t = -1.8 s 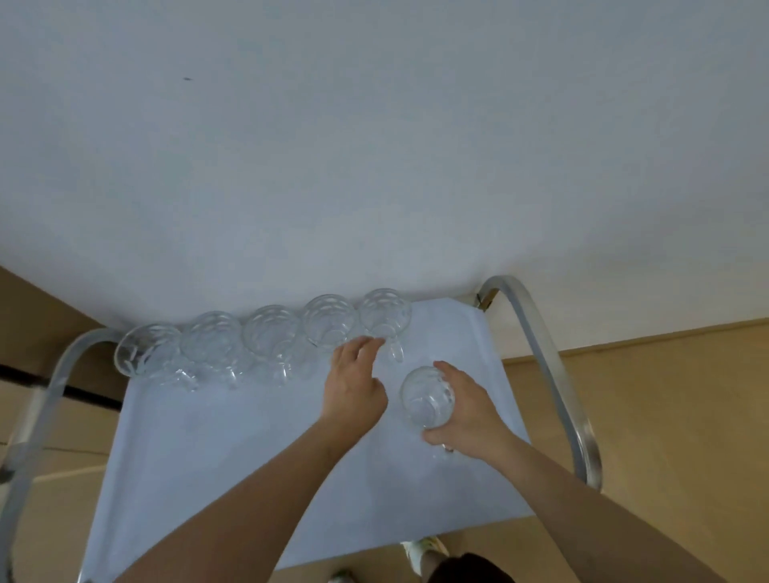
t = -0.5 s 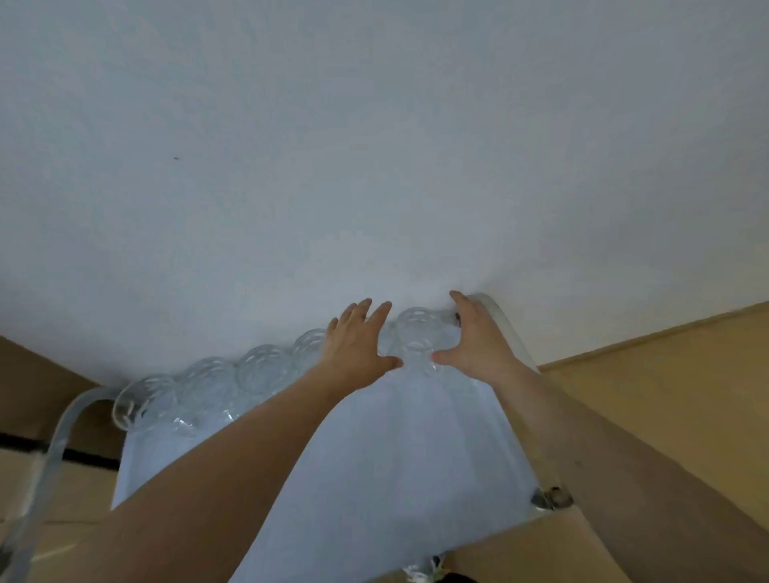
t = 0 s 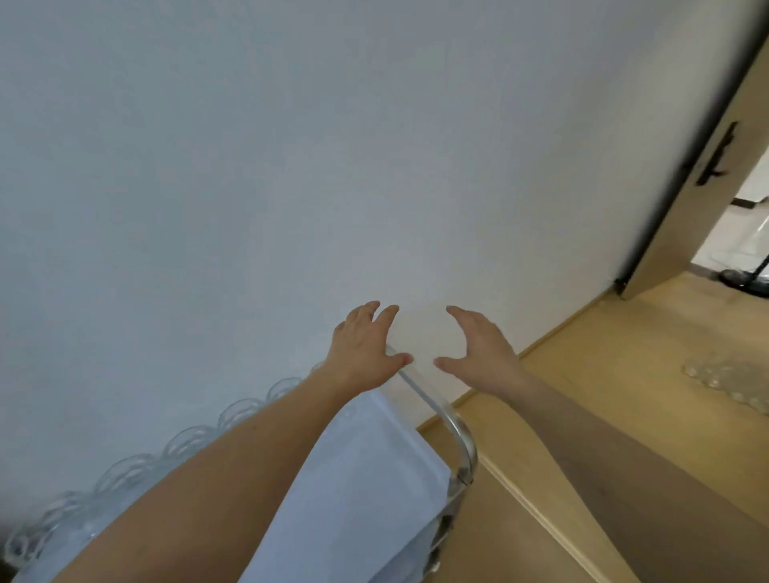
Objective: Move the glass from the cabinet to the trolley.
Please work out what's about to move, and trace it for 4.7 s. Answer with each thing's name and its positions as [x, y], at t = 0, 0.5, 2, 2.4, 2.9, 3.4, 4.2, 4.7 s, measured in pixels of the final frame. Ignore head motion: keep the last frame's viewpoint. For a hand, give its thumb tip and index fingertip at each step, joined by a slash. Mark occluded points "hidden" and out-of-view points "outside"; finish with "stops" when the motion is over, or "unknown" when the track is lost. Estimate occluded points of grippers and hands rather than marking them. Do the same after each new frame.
left hand: [412, 352]/[392, 301] [700, 319]/[685, 259] outside outside outside outside outside outside
right hand: [433, 358]/[449, 304] [703, 337]/[736, 283] outside outside outside outside unknown

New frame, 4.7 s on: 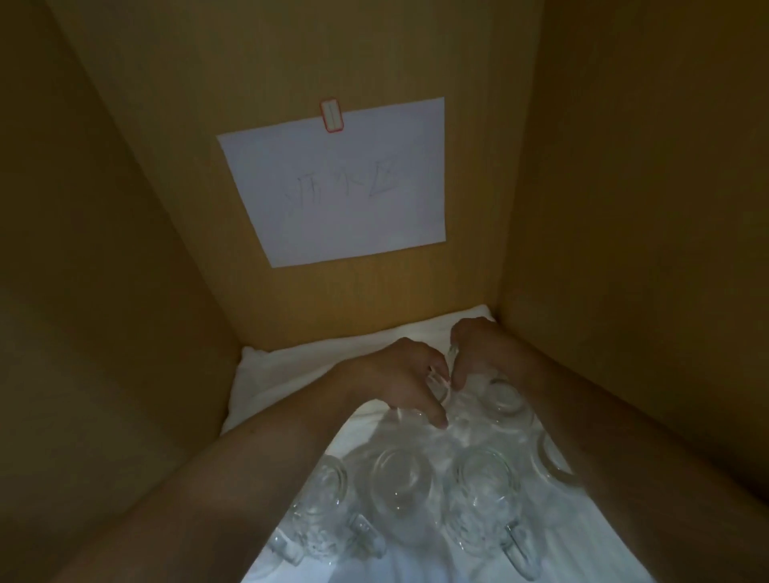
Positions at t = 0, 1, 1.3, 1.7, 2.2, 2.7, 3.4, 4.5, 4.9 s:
tall smooth drinking glass: [427, 391] [262, 384] hidden hidden hidden hidden hidden hidden hidden
dimpled glass mug: [466, 357] [515, 388] hidden hidden hidden hidden hidden hidden hidden
left hand: [450, 423]/[452, 378] [289, 361]/[283, 382] unknown
right hand: [453, 394]/[455, 345] [528, 465]/[505, 379] unknown

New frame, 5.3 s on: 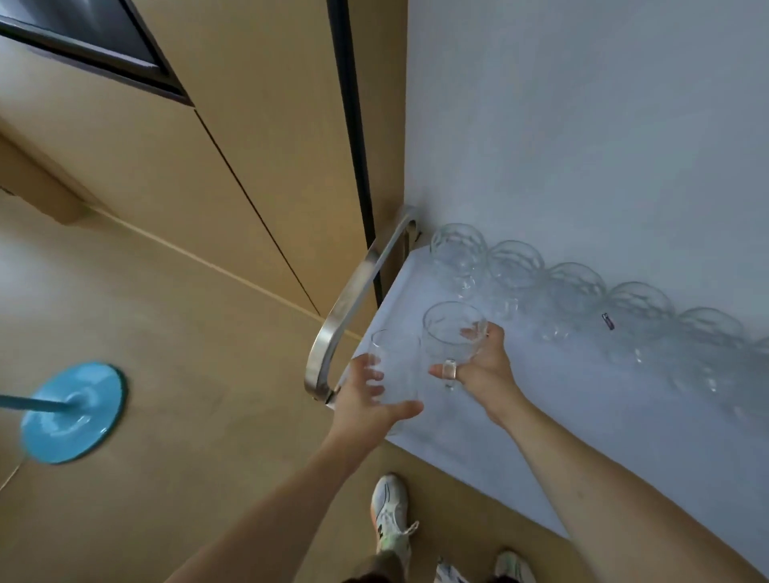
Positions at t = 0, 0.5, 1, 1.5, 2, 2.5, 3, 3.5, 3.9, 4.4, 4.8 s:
tall smooth drinking glass: [395, 367] [383, 357] [387, 387] [391, 404] [402, 416] [429, 561] [449, 532] [491, 474] [503, 454] [570, 444] [611, 408]
dimpled glass mug: [454, 339] [442, 326] [445, 305] [441, 299] [430, 293] stops
left hand: [424, 402]/[380, 359] [416, 386]/[379, 342] [418, 418]/[383, 369] [420, 434]/[386, 386] [430, 446]/[395, 393] outside/[419, 519] [462, 557]/[442, 505] [503, 500]/[484, 452] [506, 476]/[492, 431] [522, 485]/[517, 438] [520, 477]/[519, 442]
right hand: [428, 370]/[469, 327] [413, 354]/[449, 303] [434, 342]/[451, 306] [436, 344]/[456, 308] [468, 385]/[473, 361] [481, 565]/[485, 530] [482, 553]/[488, 522] [507, 481]/[515, 463] [500, 472]/[523, 453] [546, 443]/[590, 435] [577, 409]/[617, 414]

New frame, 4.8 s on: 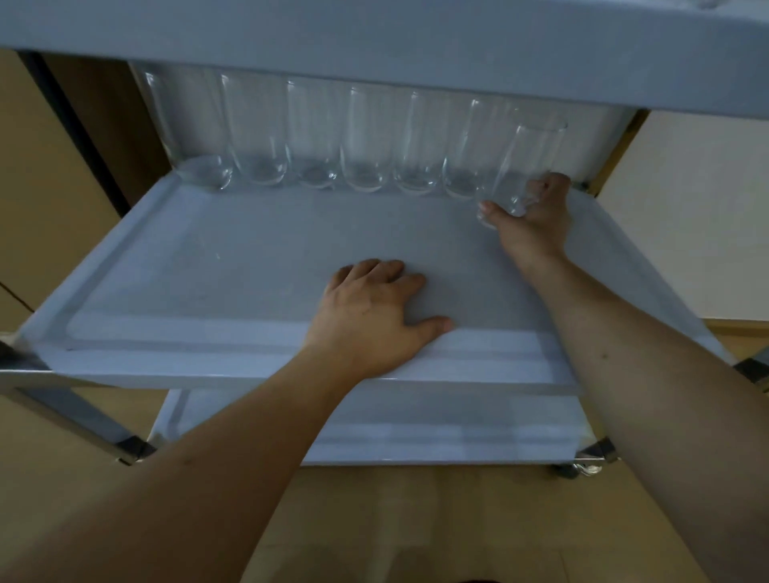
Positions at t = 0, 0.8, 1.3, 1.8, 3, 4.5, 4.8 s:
tall smooth drinking glass: [520, 171] [534, 153] [536, 154] [530, 153] hidden hidden hidden
left hand: [449, 316]/[424, 275] [450, 314]/[425, 273] [451, 311]/[425, 271] [450, 311]/[426, 268] [462, 489]/[424, 407] unknown
right hand: [481, 204]/[531, 186] [506, 188]/[570, 176] [497, 188]/[539, 195] [508, 189]/[525, 198] [527, 502]/[544, 420] unknown

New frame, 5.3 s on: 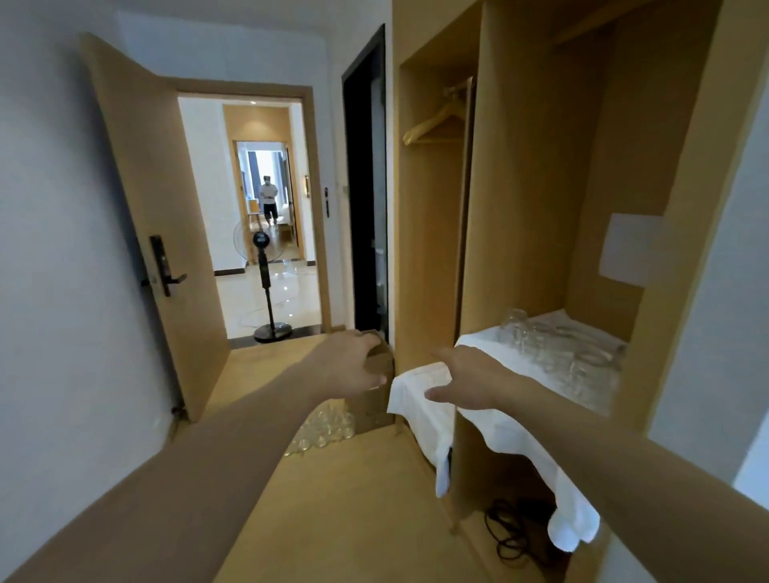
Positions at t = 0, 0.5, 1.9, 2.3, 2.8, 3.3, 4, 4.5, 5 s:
dimpled glass mug: [514, 328] [514, 328] [505, 333] [509, 341] [496, 320] [514, 239] outside hidden hidden
dimpled glass mug: [537, 343] [537, 343] [525, 342] [527, 347] [514, 321] [550, 289] outside hidden hidden
left hand: [388, 376]/[379, 339] [443, 341]/[438, 319] [517, 316]/[523, 307] [524, 324]/[527, 311] [500, 310]/[509, 297] [514, 249]/[503, 227] outside unknown
right hand: [424, 390]/[428, 351] [461, 355]/[471, 330] [518, 332]/[529, 321] [528, 337]/[533, 327] [517, 321]/[519, 305] [521, 294]/[563, 270] unknown

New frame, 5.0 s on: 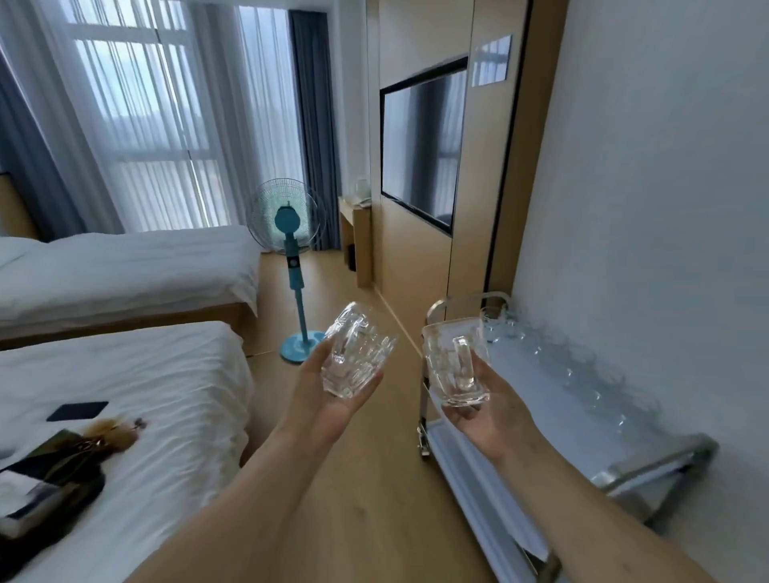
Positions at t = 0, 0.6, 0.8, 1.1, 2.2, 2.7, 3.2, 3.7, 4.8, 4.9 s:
dimpled glass mug: [356, 351] [389, 280] [403, 272] [432, 275] [507, 339] [512, 343] [510, 341] [509, 319] hidden hidden
dimpled glass mug: [457, 361] [448, 288] [452, 286] [464, 297] [529, 344] [535, 347] [535, 344] [533, 344] hidden hidden
left hand: [341, 343]/[354, 341] [383, 278]/[393, 283] [406, 268]/[415, 274] [434, 271]/[438, 282] [507, 349]/[502, 334] [506, 353]/[511, 327] [508, 352]/[505, 327] [504, 323]/[517, 308] [665, 466]/[760, 466] [720, 565]/outside
right hand: [466, 356]/[450, 357] [455, 293]/[451, 293] [453, 286]/[449, 290] [467, 301]/[466, 304] [510, 364]/[538, 360] [513, 365]/[541, 365] [515, 361]/[545, 362] [527, 362]/[552, 359] [643, 485]/[755, 531] [688, 579]/outside

